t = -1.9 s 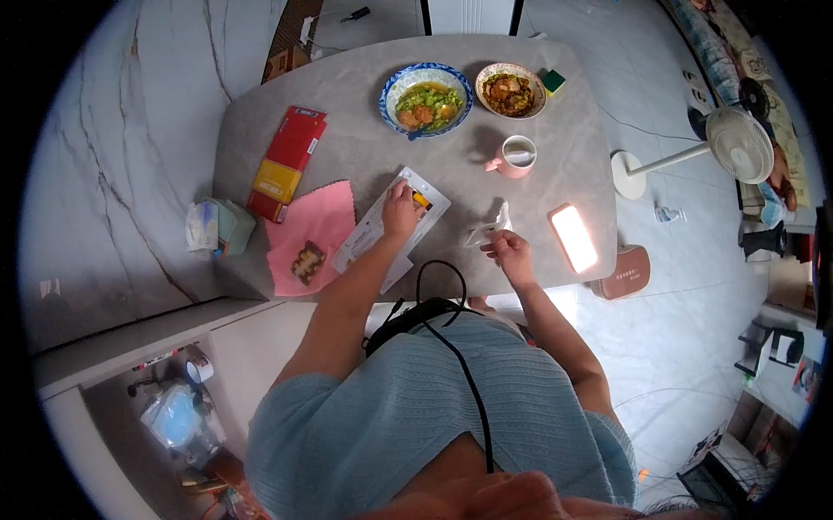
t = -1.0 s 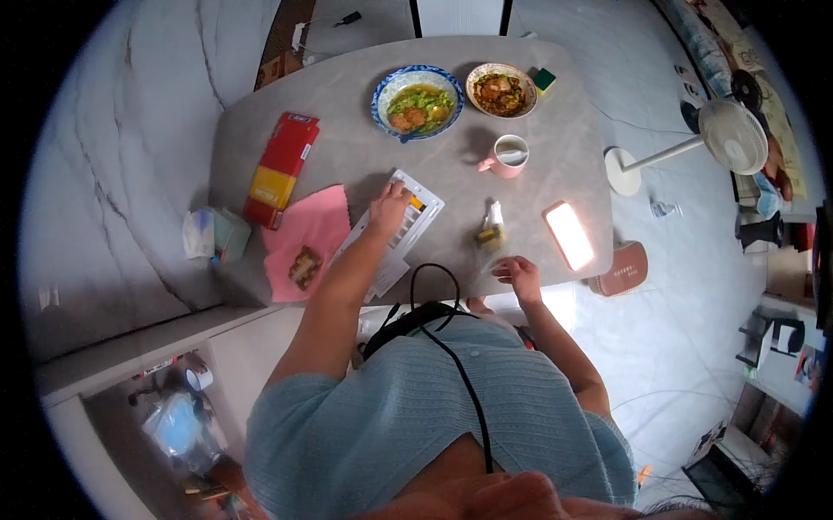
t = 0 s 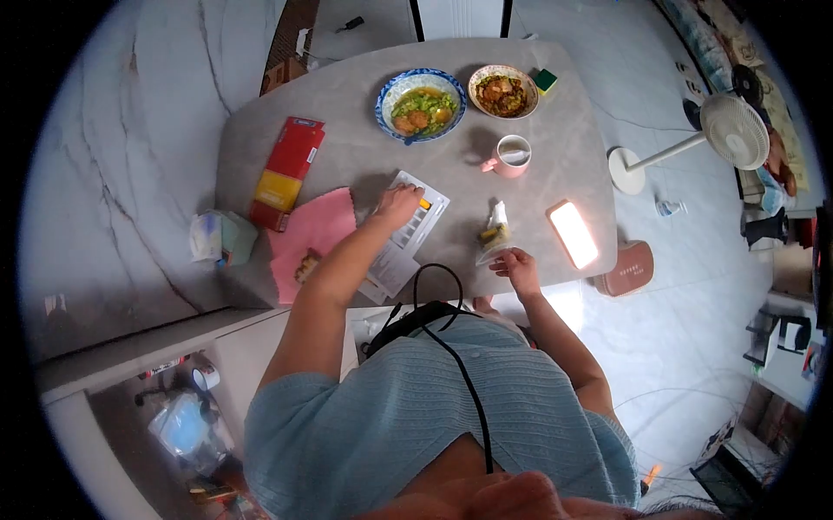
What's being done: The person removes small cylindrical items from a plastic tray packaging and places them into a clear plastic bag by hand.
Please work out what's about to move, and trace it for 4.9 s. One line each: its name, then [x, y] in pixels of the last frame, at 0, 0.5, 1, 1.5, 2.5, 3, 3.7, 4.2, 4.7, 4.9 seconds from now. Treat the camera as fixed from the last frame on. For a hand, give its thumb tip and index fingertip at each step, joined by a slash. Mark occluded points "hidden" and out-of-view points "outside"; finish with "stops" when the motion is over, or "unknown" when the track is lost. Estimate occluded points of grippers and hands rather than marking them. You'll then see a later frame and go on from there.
small brown vial with yellow label: [423, 203] [422, 198] [486, 244] [499, 238] [497, 254] [504, 251] [496, 254] hidden hidden hidden
left hand: [415, 203]/[416, 195] [428, 201]/[418, 193] [485, 255]/[487, 243] [499, 251]/[497, 235] [492, 260]/[490, 252] [499, 260]/[497, 253] [496, 262]/[488, 254] [483, 253]/[476, 250] [495, 260]/[491, 257] [495, 265]/[492, 259]
right hand: [506, 251]/[496, 256] [502, 251]/[492, 256] [500, 251]/[491, 255] [502, 255]/[493, 258] [506, 259]/[496, 262] [511, 256]/[505, 256] [498, 255]/[491, 256] [500, 255]/[494, 256] [489, 258]/[484, 259] [486, 259]/[483, 258]

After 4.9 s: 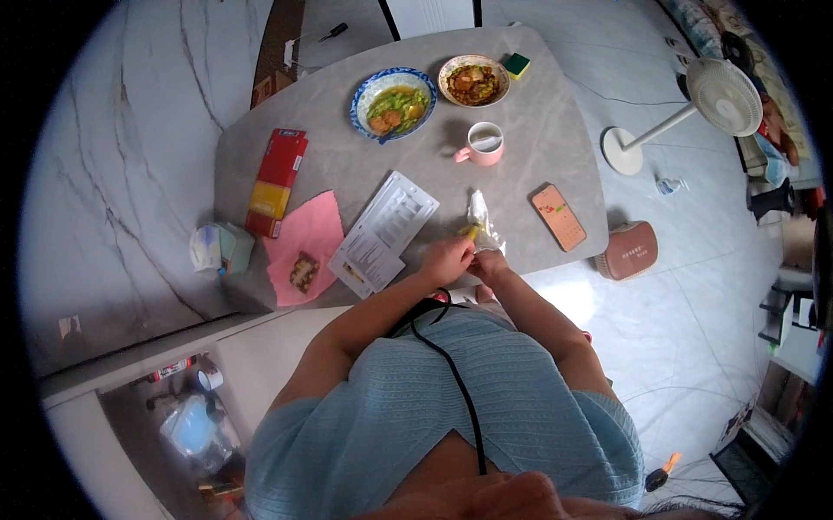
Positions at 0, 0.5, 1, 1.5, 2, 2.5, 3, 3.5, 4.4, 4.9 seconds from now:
clear plastic bag of vials: [476, 237] [476, 243] [474, 245] [462, 242] [448, 247] [457, 256] [464, 264] [477, 273] [442, 263] [427, 267]
white instruction leaflet: [368, 263] [368, 263] [368, 263] [368, 263] [368, 263] [365, 262] [353, 247] [392, 208] [345, 197] [345, 197]
left hand: [471, 253]/[468, 248] [468, 239]/[465, 240] [461, 237]/[470, 235] [451, 235]/[456, 229] [447, 245]/[451, 239] [365, 238]/[354, 226] [343, 234]/[337, 227] [389, 200]/[388, 194] [366, 259]/[366, 252] [351, 251]/[350, 249]
right hand: [467, 248]/[464, 248] [474, 252]/[471, 254] [476, 251]/[470, 242] [468, 243]/[466, 242] [462, 252]/[462, 243] [468, 253]/[472, 249] [476, 259]/[485, 261] [493, 271]/[499, 273] [458, 261]/[463, 263] [442, 267]/[447, 265]

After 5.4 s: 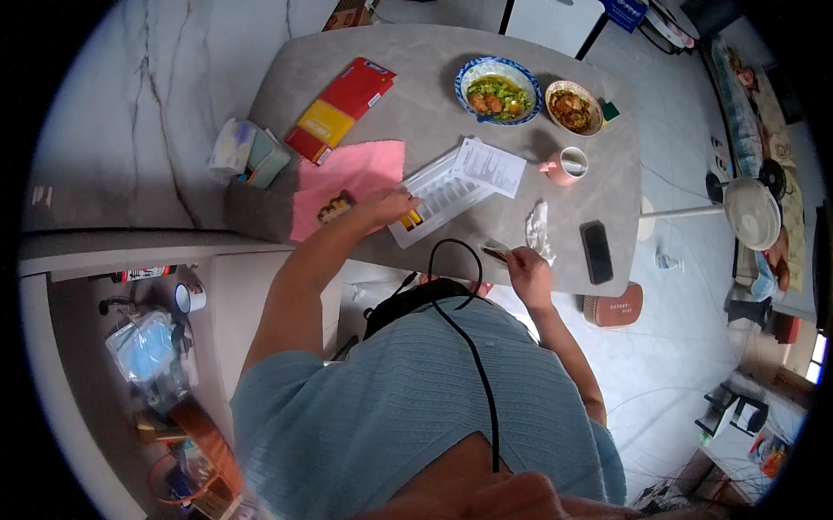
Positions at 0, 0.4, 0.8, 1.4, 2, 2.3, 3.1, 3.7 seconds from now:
clear plastic bag of vials: [496, 252] [477, 245] stops
small brown vial with yellow label: [414, 216] [413, 216] [412, 212] [427, 209] [469, 237] [473, 237] [474, 243] [468, 239]
left hand: [406, 210]/[407, 208] [406, 219]/[410, 212] [418, 222]/[416, 213] [433, 218]/[429, 209] [468, 242]/[467, 231] [472, 243]/[469, 229] [472, 247]/[474, 234] [470, 244]/[470, 236]
right hand: [511, 257]/[514, 256] [494, 248]/[499, 249] [486, 246]/[491, 246] [487, 241]/[490, 242] [487, 243]/[490, 246] [490, 241]/[491, 247] [490, 240]/[487, 248] [475, 244]/[482, 240]

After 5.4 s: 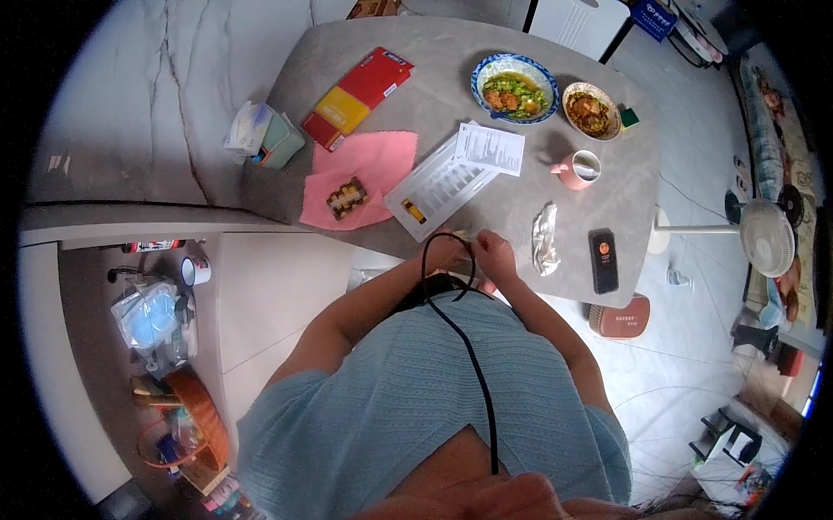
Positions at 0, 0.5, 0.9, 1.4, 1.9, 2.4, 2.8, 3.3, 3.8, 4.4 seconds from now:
clear plastic bag of vials: [465, 243] [463, 233] [471, 238] [480, 234] [486, 228] [484, 225] [481, 225] [487, 223] [495, 221] [496, 215]
left hand: [461, 257]/[463, 245] [458, 228]/[468, 219] [462, 228]/[472, 226] [463, 219]/[463, 230] [474, 218]/[471, 221] [470, 215]/[471, 211] [466, 214]/[468, 208] [469, 218]/[466, 219] [471, 214]/[470, 212] [480, 219]/[483, 217]
right hand: [472, 244]/[478, 241] [477, 244]/[483, 238] [487, 239]/[482, 228] [497, 241]/[493, 226] [513, 230]/[495, 220] [516, 227]/[495, 218] [508, 228]/[490, 221] [516, 228]/[500, 215] [522, 223]/[508, 214] [528, 217]/[508, 208]

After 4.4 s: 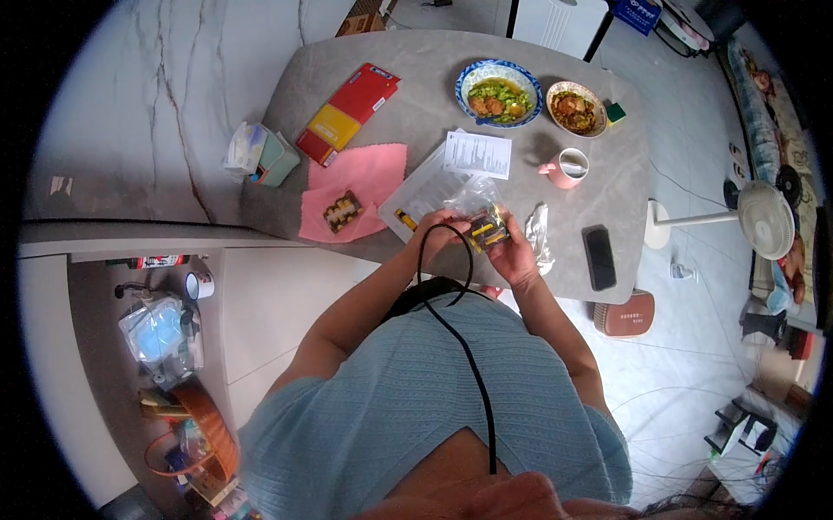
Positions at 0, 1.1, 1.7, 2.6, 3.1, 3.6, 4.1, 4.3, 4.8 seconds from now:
clear plastic bag of vials: [482, 217] [474, 217] [473, 223] [475, 229] [477, 229] [467, 242] [464, 248] stops
left hand: [466, 222]/[470, 220] [465, 223]/[477, 217] [452, 214]/[455, 215] [453, 218]/[453, 223] [450, 213]/[453, 219] [470, 238]/[468, 234] [470, 251]/[468, 250] [467, 249]/[463, 248] [466, 249]/[462, 246]
right hand: [513, 216]/[494, 210] [503, 223]/[497, 214] [506, 223]/[492, 214] [509, 227]/[499, 216] [509, 232]/[500, 217] [472, 234]/[481, 233] [474, 239]/[474, 236] stops

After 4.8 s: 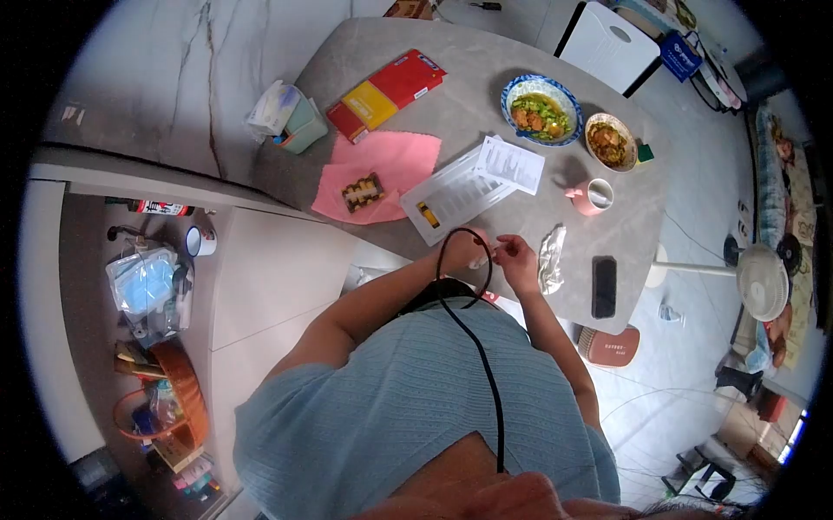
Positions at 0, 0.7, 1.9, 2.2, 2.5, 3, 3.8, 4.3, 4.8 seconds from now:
small brown vial with yellow label: [428, 214] [431, 219] [425, 220] [423, 217] [425, 214] [426, 208] [494, 243] stops
left hand: [489, 256]/[485, 252] [431, 217]/[439, 212] [426, 217]/[424, 214] [423, 214]/[423, 211] [425, 217]/[422, 209] [429, 208]/[422, 204] [494, 251]/[501, 239] stops

